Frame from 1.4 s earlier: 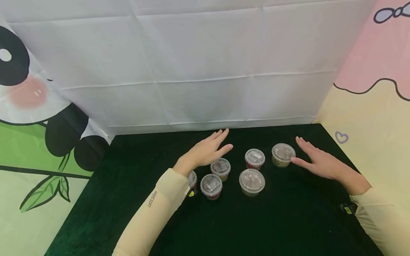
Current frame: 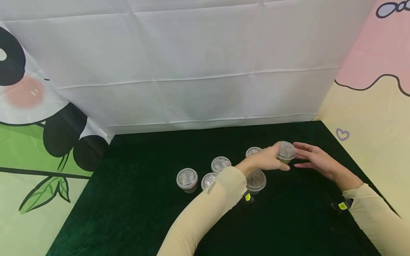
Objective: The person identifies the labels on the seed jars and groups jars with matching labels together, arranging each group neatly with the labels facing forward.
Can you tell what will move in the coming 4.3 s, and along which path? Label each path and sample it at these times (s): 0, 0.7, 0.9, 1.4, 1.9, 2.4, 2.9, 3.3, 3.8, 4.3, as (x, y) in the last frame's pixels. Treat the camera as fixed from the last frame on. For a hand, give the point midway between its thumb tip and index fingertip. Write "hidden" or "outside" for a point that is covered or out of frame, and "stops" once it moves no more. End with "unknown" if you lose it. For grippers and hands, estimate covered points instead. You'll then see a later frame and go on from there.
clear seed jar with yellow label: (285, 152) (284, 152) (284, 152) (284, 152) (285, 149) (290, 139) (283, 133) (270, 131) (251, 127) (230, 124)
left hand: (281, 155) (279, 163) (279, 162) (279, 161) (281, 159) (279, 148) (270, 142) (256, 137) (238, 126) (217, 121)
right hand: (289, 146) (285, 149) (285, 148) (285, 149) (287, 147) (290, 141) (284, 134) (274, 132) (258, 128) (238, 126)

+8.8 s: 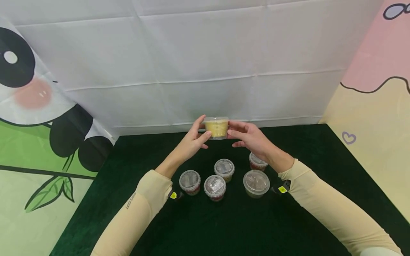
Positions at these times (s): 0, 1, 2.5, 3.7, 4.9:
clear seed jar with yellow label: (216, 128) (219, 129) (219, 126) (214, 128) (201, 129)
left hand: (202, 123) (209, 126) (206, 127) (198, 130) (187, 130)
right hand: (222, 127) (220, 128) (223, 123) (217, 123) (204, 127)

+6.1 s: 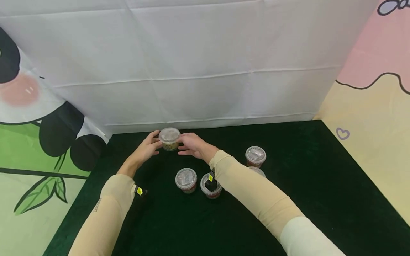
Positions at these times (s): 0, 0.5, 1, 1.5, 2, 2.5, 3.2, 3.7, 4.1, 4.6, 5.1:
clear seed jar with yellow label: (170, 139) (168, 145) stops
left hand: (156, 136) (157, 142) (156, 145) (155, 145) (154, 144) (154, 145) (156, 154) (169, 172) (174, 182) stops
right hand: (173, 137) (172, 140) (171, 142) (170, 142) (170, 142) (170, 144) (173, 148) (180, 168) (183, 177) stops

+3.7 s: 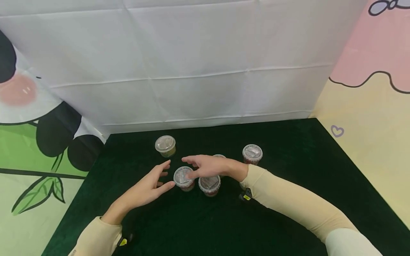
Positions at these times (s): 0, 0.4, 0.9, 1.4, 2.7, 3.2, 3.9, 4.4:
clear seed jar with red label: (184, 179) (184, 179) (184, 179) (184, 179) (183, 180) (183, 176) (197, 152) (212, 141)
left hand: (167, 170) (172, 180) (172, 181) (173, 181) (171, 180) (173, 174) (187, 151) (201, 139)
right hand: (178, 167) (182, 175) (181, 176) (181, 176) (179, 177) (180, 172) (197, 146) (213, 135)

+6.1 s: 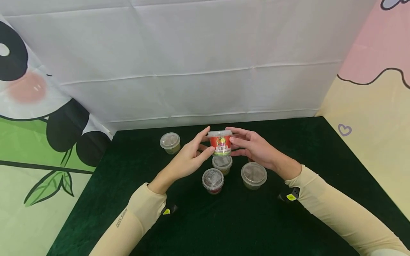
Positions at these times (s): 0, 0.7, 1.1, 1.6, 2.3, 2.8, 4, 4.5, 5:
clear seed jar with red label: (220, 143) (216, 144) (215, 144) (211, 145) (207, 146) (194, 147) (161, 175) (157, 175) (157, 178)
left hand: (207, 138) (202, 139) (201, 139) (198, 140) (193, 141) (181, 142) (153, 168) (150, 169) (149, 174)
right hand: (223, 134) (219, 136) (218, 136) (214, 136) (210, 138) (197, 139) (162, 168) (158, 172) (157, 175)

